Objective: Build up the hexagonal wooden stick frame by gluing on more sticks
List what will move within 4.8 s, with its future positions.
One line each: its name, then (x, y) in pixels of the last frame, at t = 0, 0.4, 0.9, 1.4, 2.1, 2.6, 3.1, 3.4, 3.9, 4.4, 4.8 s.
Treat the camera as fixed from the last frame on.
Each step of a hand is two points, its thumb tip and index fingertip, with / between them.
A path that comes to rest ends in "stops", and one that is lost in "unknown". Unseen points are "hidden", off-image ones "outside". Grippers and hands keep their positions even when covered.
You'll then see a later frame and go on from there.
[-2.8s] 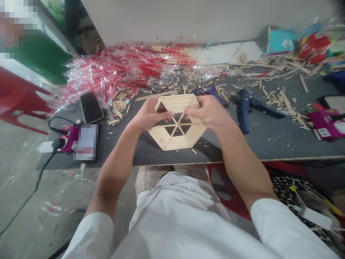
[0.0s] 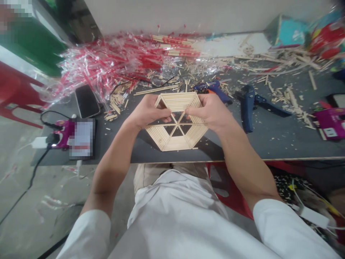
left hand: (175, 114)/(173, 109) (174, 113)/(172, 109) (174, 114)/(170, 113) (172, 106)/(170, 99) (170, 108)/(171, 105) (169, 108)/(171, 105) (170, 108)/(171, 105) (170, 108)/(171, 106) (169, 108)/(170, 108) (170, 106)/(170, 106) (171, 102)/(168, 102)
right hand: (181, 112)/(182, 108) (180, 112)/(182, 107) (182, 110)/(183, 108) (190, 90)/(189, 97) (196, 97)/(194, 100) (194, 91)/(195, 104) (185, 103)/(184, 103) (180, 110)/(179, 111) (183, 107)/(183, 110) (194, 92)/(194, 99) (195, 93)/(194, 100)

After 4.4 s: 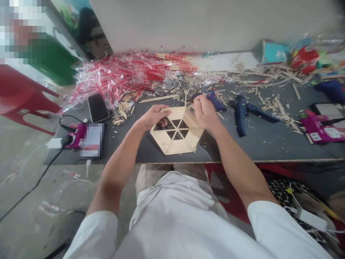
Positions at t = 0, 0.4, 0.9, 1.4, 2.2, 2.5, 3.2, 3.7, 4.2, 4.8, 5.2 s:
left hand: (172, 112)/(172, 112) (173, 108)/(170, 108) (171, 109)/(169, 110) (170, 110)/(169, 113) (171, 112)/(170, 113) (172, 111)/(169, 113) (153, 103)/(155, 102) (166, 110)/(168, 107) (169, 122)/(171, 112) (167, 119)/(170, 112) (163, 116)/(170, 114)
right hand: (193, 101)/(193, 107) (194, 101)/(193, 107) (181, 116)/(179, 118) (182, 115)/(181, 117) (181, 116)/(182, 118) (182, 115)/(183, 118) (198, 102)/(200, 104) (190, 104)/(188, 104) (188, 106)/(189, 106) (188, 113)/(191, 112) (187, 113)/(190, 114)

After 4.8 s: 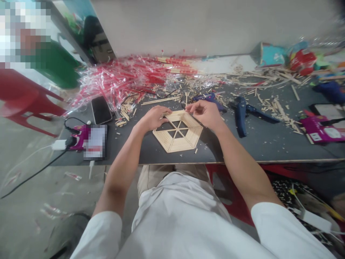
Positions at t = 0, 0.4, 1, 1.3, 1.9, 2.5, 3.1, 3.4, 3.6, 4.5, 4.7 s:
long thin wooden stick: hidden hidden hidden hidden (160, 101) (162, 101) (161, 103) (162, 103) (162, 104) (176, 104) (177, 109)
left hand: (168, 120)/(172, 114) (165, 118)/(171, 115) (163, 117)/(171, 116) (163, 117)/(170, 116) (160, 110)/(165, 110) (152, 107)/(155, 103) (155, 107)/(157, 106) (156, 108)/(158, 107) (157, 108)/(160, 107) (173, 110)/(175, 111) (175, 106)/(175, 115)
right hand: (189, 115)/(192, 113) (188, 114)/(191, 115) (187, 114)/(194, 113) (194, 106)/(202, 105) (195, 102)/(201, 102) (192, 106)/(195, 105) (192, 105)/(196, 104) (192, 104)/(193, 105) (189, 108)/(190, 111) (184, 112)/(184, 113) (181, 112)/(184, 115)

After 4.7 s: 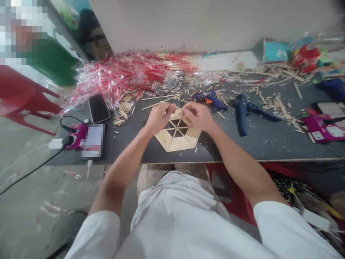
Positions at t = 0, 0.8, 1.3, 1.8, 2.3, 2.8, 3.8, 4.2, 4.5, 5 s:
long thin wooden stick: (176, 107) (166, 102) (168, 100) (183, 105) (195, 115) stops
left hand: (174, 104)/(174, 113) (170, 99)/(170, 104) (171, 102)/(170, 106) (176, 110)/(178, 113) (169, 106)/(172, 108) (171, 108)/(167, 114) (165, 109)/(168, 111) (167, 108)/(169, 113) (171, 109)/(170, 112) (172, 111)/(172, 114)
right hand: (181, 111)/(184, 113) (180, 111)/(185, 117) (185, 107)/(191, 117) (188, 107)/(186, 99) (183, 116)/(181, 117) (188, 120)/(185, 121) (184, 121)/(185, 120) (185, 118)/(186, 120) (184, 117)/(186, 120) (183, 117)/(183, 119)

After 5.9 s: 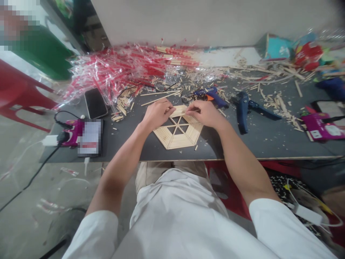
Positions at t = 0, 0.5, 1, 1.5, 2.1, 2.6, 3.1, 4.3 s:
left hand: (174, 109)/(173, 111) (175, 111)/(175, 113) (176, 117)/(176, 118) (175, 116)/(175, 118) (175, 116)/(175, 118) (178, 116)/(176, 118) (179, 114)/(175, 119) (172, 114)/(176, 116)
right hand: (183, 113)/(187, 115) (183, 114)/(188, 116) (182, 116)/(188, 117) (183, 116)/(185, 116) (183, 116)/(184, 116) (181, 117)/(184, 116) (182, 115)/(180, 116) (183, 113)/(180, 114)

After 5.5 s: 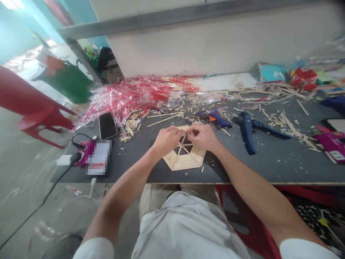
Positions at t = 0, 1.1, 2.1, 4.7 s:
long thin wooden stick: (193, 132) (192, 132) (193, 132) (188, 127)
dark blue hand cutter: (252, 126) (252, 126) (252, 126) (256, 133)
right hand: (186, 135)/(183, 135) (185, 135)/(183, 136) (186, 134)/(183, 135) (250, 141)/(264, 139)

